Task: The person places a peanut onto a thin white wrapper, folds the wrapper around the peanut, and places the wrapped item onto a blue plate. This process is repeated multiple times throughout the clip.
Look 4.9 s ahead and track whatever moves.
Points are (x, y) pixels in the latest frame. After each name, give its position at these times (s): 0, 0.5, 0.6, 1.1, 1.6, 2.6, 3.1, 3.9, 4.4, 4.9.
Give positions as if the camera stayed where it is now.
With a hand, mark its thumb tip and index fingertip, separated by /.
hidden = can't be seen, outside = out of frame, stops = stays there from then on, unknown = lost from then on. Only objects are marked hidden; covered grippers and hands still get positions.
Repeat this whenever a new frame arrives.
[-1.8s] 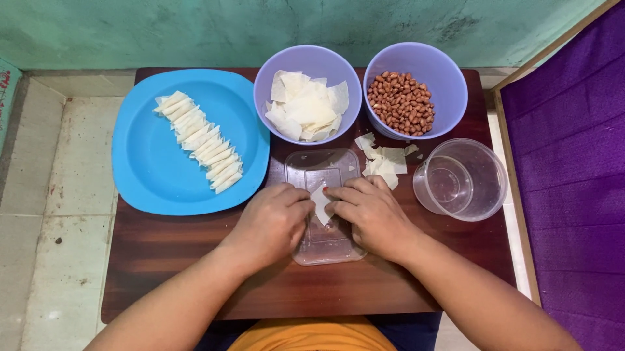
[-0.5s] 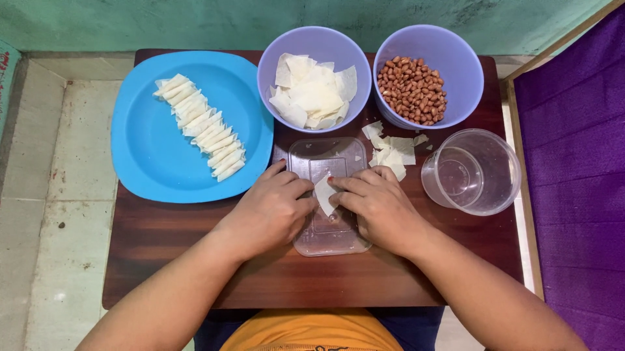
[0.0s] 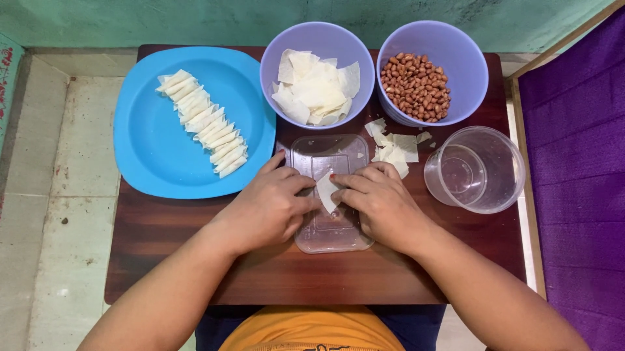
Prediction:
thin white wrapper: (327, 191) (327, 191) (327, 191) (327, 192) (326, 192) (346, 196) (342, 201) stops
left hand: (304, 209)/(318, 207) (306, 212)/(318, 207) (306, 211)/(317, 206) (306, 210)/(315, 201) (307, 208)/(315, 201) (344, 246)/(348, 207) (340, 246)/(346, 206) stops
right hand: (351, 195)/(337, 199) (350, 196)/(337, 200) (350, 196)/(337, 200) (348, 198)/(336, 199) (347, 196)/(334, 197) (510, 168)/(491, 155) (402, 124)/(387, 90) (397, 121)/(382, 78) (424, 90)/(410, 93) (422, 112)/(394, 73)

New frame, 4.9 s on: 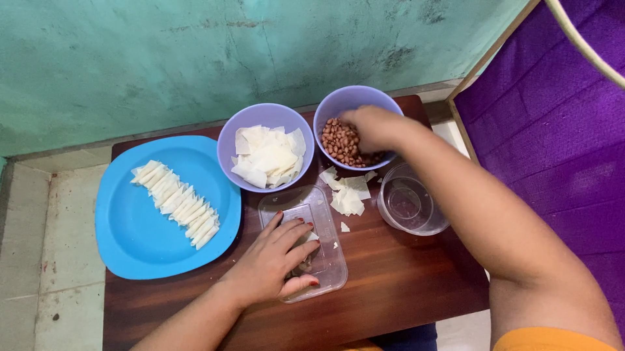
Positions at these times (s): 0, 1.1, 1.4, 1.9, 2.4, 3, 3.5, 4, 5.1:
thin white wrapper: (311, 237) (312, 237) (311, 236) (312, 238) (310, 238) (308, 237) (303, 230) (301, 226) (299, 227)
left hand: (319, 281)/(317, 244) (316, 276)/(315, 245) (316, 273)/(314, 244) (316, 276)/(312, 246) (314, 275)/(311, 247) (289, 260)/(302, 244) (298, 249)/(301, 238) (297, 247)/(300, 238) (298, 242)/(299, 239)
right hand: (368, 146)/(338, 119) (358, 138)/(347, 139) (375, 125)/(359, 126) (380, 132)/(371, 138) (371, 144)/(376, 147) (376, 130)/(374, 132) (313, 245)/(320, 245) (312, 240)/(309, 240) (307, 241)/(307, 236)

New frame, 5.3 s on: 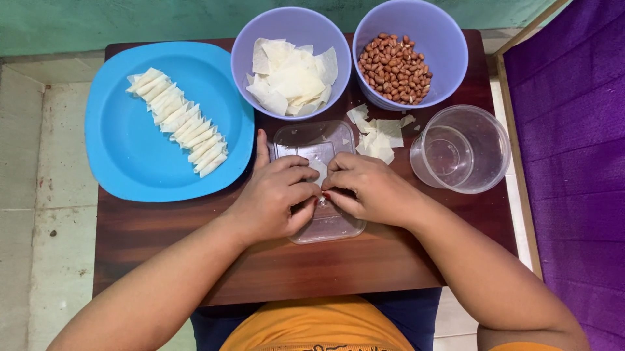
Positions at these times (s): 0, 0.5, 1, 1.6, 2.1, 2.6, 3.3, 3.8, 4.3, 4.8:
right hand: (329, 194)/(328, 189) (328, 193)/(330, 190) (329, 193)/(329, 189) (327, 194)/(328, 189) (332, 190)/(327, 190) (328, 191)/(328, 187) (329, 191)/(328, 188) (338, 183)/(327, 183) (337, 181)/(323, 172) (331, 192)/(334, 185)

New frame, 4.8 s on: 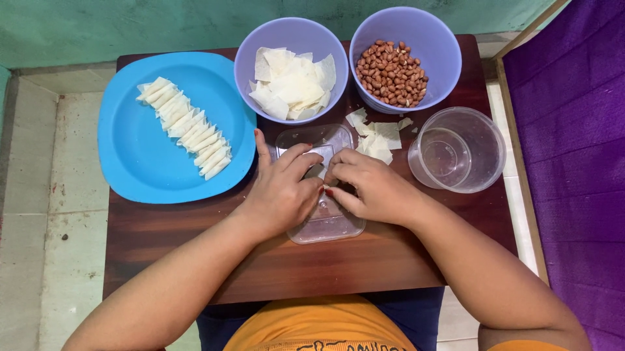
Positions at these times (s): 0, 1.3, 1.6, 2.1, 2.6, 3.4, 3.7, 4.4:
right hand: (331, 191)/(334, 184) (340, 177)/(325, 178) (327, 188)/(331, 181) (329, 186)/(329, 181) (340, 183)/(322, 175) (331, 192)/(331, 182) stops

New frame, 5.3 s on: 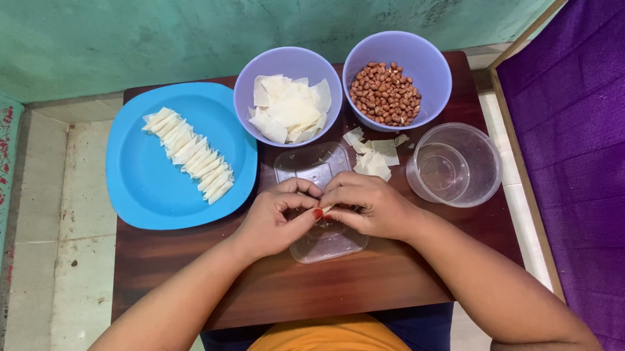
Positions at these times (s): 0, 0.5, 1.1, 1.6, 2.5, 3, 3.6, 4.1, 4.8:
thin white wrapper: (324, 210) (331, 198) (330, 195) (331, 197) (153, 112) (166, 126) (168, 128) (170, 127) hidden
left hand: (320, 212)/(323, 212) (323, 208)/(331, 197) (322, 203)/(322, 199) (321, 205)/(322, 203) (147, 124)/(146, 120) (166, 132)/(168, 129) (167, 133)/(168, 131) (166, 132)/(167, 130) (214, 138)/(189, 112)
right hand: (322, 213)/(318, 209) (323, 203)/(326, 198) (326, 206)/(324, 193) (326, 203)/(323, 198) (324, 202)/(316, 187) (318, 202)/(314, 193) (315, 206)/(310, 197) (316, 207)/(310, 201) (316, 211)/(314, 208)

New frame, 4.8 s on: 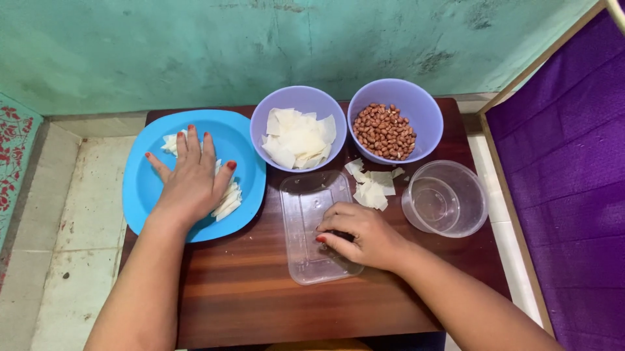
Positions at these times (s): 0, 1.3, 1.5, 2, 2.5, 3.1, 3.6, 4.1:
bunch of white wrappers: (298, 137) (298, 137) (298, 137) (304, 138) (318, 145) (311, 126) (309, 142) (309, 142)
left hand: (229, 162)/(207, 138) (270, 119)/(272, 115) (283, 132)/(298, 121) (294, 128)/(300, 113) (307, 159)/(314, 131) (302, 133)/(307, 114) (284, 133)/(295, 127) (304, 142)/(304, 141)

